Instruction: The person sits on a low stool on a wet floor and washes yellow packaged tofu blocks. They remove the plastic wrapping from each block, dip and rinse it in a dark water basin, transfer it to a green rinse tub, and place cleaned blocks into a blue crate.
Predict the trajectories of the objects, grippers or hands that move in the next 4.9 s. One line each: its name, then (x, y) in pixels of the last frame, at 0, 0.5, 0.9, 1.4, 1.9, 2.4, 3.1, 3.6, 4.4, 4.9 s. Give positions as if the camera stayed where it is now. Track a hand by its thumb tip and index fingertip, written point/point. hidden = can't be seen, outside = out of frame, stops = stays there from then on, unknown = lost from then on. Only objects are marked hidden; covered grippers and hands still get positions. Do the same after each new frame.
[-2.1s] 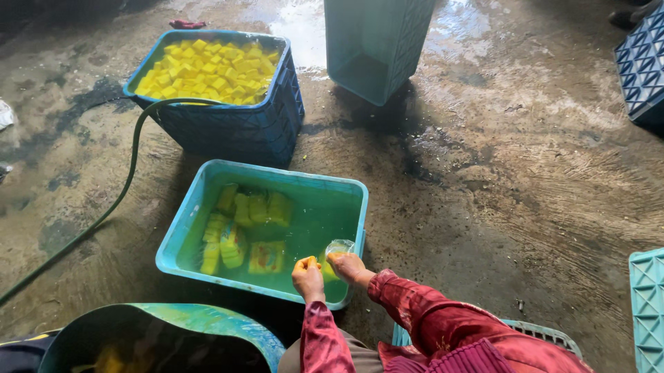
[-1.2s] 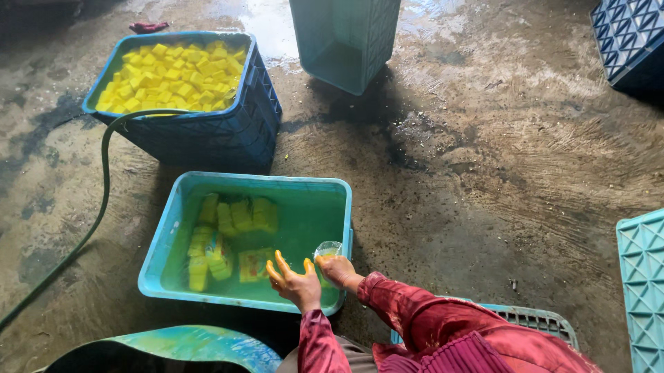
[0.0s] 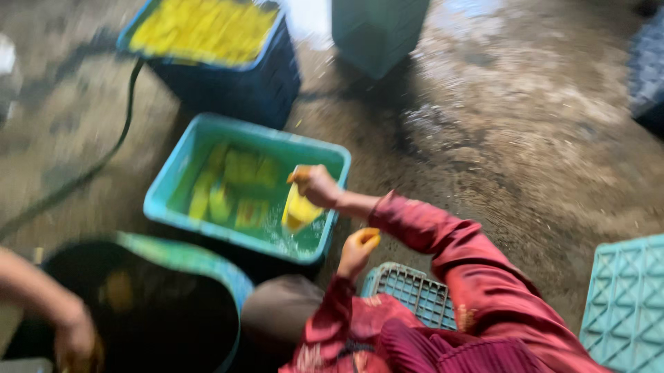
clear plastic bag of yellow tofu: (301, 207) (304, 189) (324, 223) (314, 239) (368, 213) (377, 216) (333, 228) (312, 232) (309, 231) (250, 238)
left hand: (377, 237)/(378, 231) (302, 184)/(321, 164) (300, 217)/(320, 199) (293, 233)/(314, 216) (344, 195)/(328, 196) (313, 223)/(303, 215) (308, 217)/(325, 208) (289, 239)/(302, 223) (285, 238)/(298, 222) (238, 238)/(247, 217)
right hand: (298, 184)/(290, 186) (322, 130)/(320, 136) (399, 178)/(392, 178) (381, 204)/(380, 201) (368, 222)/(351, 210) (389, 215)/(364, 207) (350, 210)/(339, 208) (363, 204)/(366, 199) (377, 231)/(374, 216) (303, 181)/(298, 178)

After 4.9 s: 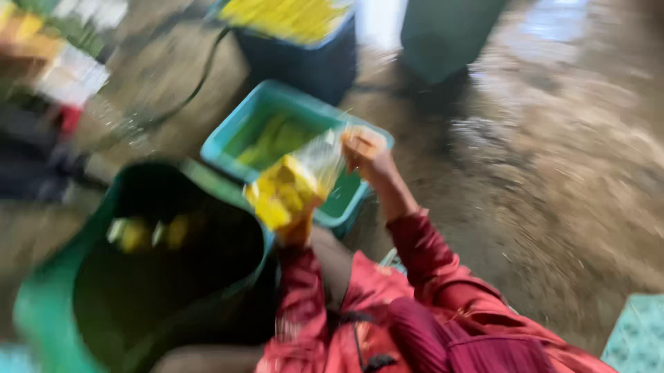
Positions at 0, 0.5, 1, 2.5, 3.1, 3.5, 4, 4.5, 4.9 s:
clear plastic bag of yellow tofu: (287, 190) (185, 247) (240, 283) (177, 246) (190, 235) (188, 221) (160, 230) (163, 248) (160, 253)
left hand: (276, 191)/(287, 175) (155, 267)/(151, 260) (203, 265)/(205, 253) (96, 236)/(99, 218) (126, 241)/(144, 220) (135, 220)/(138, 201) (103, 186)/(94, 190) (91, 191)/(73, 187) (95, 237)/(77, 225)
right hand: (348, 145)/(344, 142) (185, 223)/(183, 227) (221, 251)/(227, 254) (144, 223)/(143, 219) (135, 229)/(121, 219) (116, 211)/(105, 200) (112, 188)/(96, 177) (113, 201)/(109, 192) (125, 214)/(121, 212)

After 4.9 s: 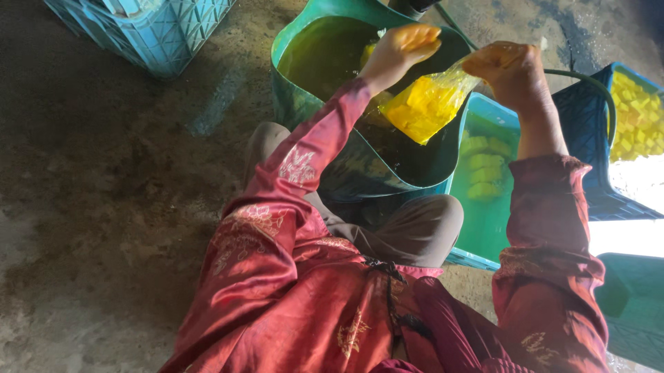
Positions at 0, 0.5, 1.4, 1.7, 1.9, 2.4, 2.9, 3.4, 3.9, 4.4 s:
clear plastic bag of yellow tofu: (426, 105) (406, 118) (416, 129) (412, 130) (411, 131) (423, 128) (413, 144) (418, 143) (420, 134) (479, 128)
left hand: (440, 46)/(445, 27) (452, 98)/(449, 89) (438, 82)/(428, 75) (445, 82)/(448, 70) (449, 81)/(447, 77) (446, 113)/(449, 65) (449, 120)/(447, 120) (460, 130)/(454, 119) (448, 121)/(443, 115) (506, 135)/(505, 127)
right hand: (472, 68)/(472, 64) (442, 73)/(449, 68) (474, 107)/(471, 98) (469, 108)/(466, 102) (443, 115)/(457, 86) (446, 92)/(454, 90) (467, 125)/(461, 104) (494, 119)/(493, 142) (478, 121)/(478, 134) (493, 156)/(484, 154)

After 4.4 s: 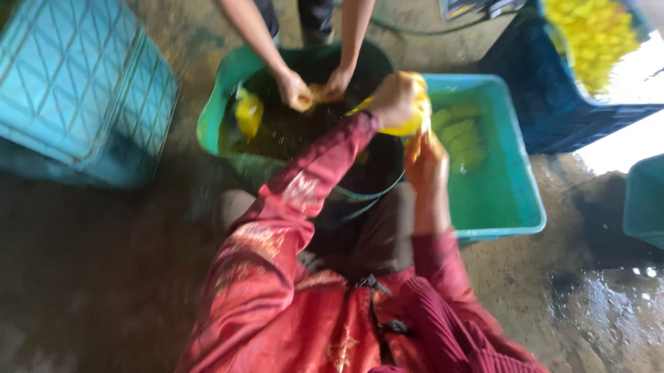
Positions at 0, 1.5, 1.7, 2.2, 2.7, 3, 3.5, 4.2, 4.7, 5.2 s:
clear plastic bag of yellow tofu: (403, 114) (336, 141) (339, 145) (351, 149) (350, 150) (343, 155) (341, 158) (336, 159) (335, 149) (335, 153)
left hand: (426, 110)/(423, 103) (344, 132)/(342, 132) (347, 138)/(346, 137) (353, 159)/(345, 155) (347, 159)/(344, 153) (339, 159)/(340, 154) (336, 160)/(337, 150) (337, 153)/(336, 145) (328, 151)/(331, 147) (330, 154)/(333, 154)
right hand: (429, 131)/(420, 134) (341, 137)/(345, 141) (345, 148)/(347, 147) (349, 159)/(343, 152) (349, 159)/(349, 152) (341, 161)/(340, 158) (339, 162)/(338, 160) stops

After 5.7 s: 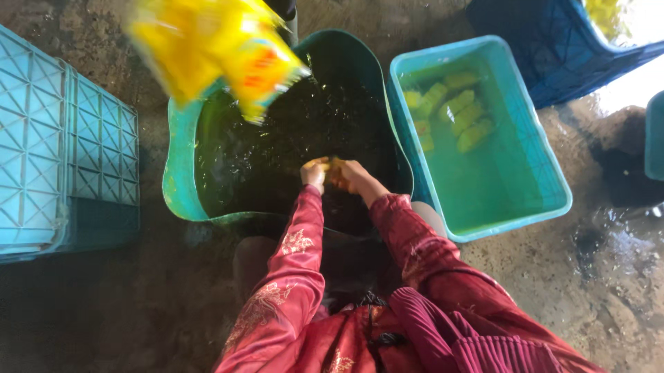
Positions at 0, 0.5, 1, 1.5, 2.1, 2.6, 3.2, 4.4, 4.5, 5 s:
clear plastic bag of yellow tofu: (332, 173) (328, 173) (334, 172) (330, 166) (326, 166) (360, 154) stops
left hand: (327, 158)/(328, 151) (327, 165)/(331, 163) (333, 165)/(334, 162) (326, 157)/(330, 149) (325, 155)/(323, 144) (336, 162)/(330, 146) (326, 175)/(323, 176) (296, 211)/(294, 208) (294, 213)/(292, 210) (287, 212)/(286, 208)
right hand: (330, 159)/(329, 173) (328, 167)/(327, 174) (335, 159)/(334, 168) (329, 157)/(324, 162) (322, 154)/(325, 157) (493, 246)/(511, 239) (512, 291)/(517, 294) (480, 139)/(481, 130) (472, 129)/(476, 123) (459, 164)/(455, 166)

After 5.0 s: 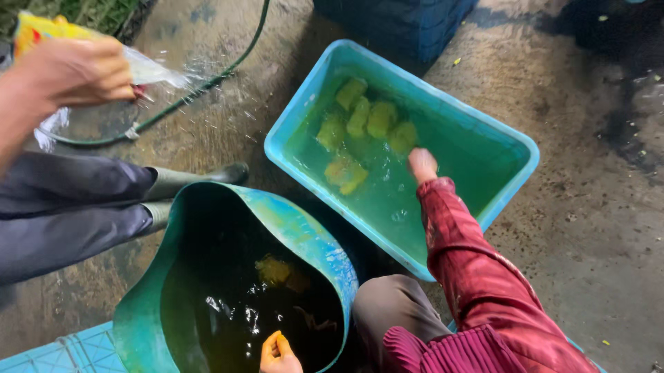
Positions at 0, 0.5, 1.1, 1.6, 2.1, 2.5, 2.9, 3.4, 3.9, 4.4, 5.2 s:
clear plastic bag of yellow tofu: (403, 139) (412, 157) (409, 198) (423, 189) (399, 199) (386, 220) (399, 241) (441, 246) (445, 250) (554, 260) (582, 260)
left hand: (280, 335)/(278, 331) (281, 310)/(278, 307) (289, 306)/(288, 302) (385, 289)/(387, 280) (442, 191)/(431, 157) (353, 215)/(376, 180) (372, 229)/(392, 195) (449, 245)/(454, 216) (438, 242)/(455, 223) (493, 221)/(478, 204) (522, 231)/(521, 218)
right hand: (411, 153)/(410, 156) (388, 171)/(401, 177) (412, 163)/(418, 171) (432, 148)/(429, 149) (481, 164)/(477, 163) (474, 170)/(468, 171) (494, 209)/(490, 216) (535, 242)/(525, 247) (546, 242)/(547, 230) (569, 276)/(543, 236) (614, 249)/(575, 219)

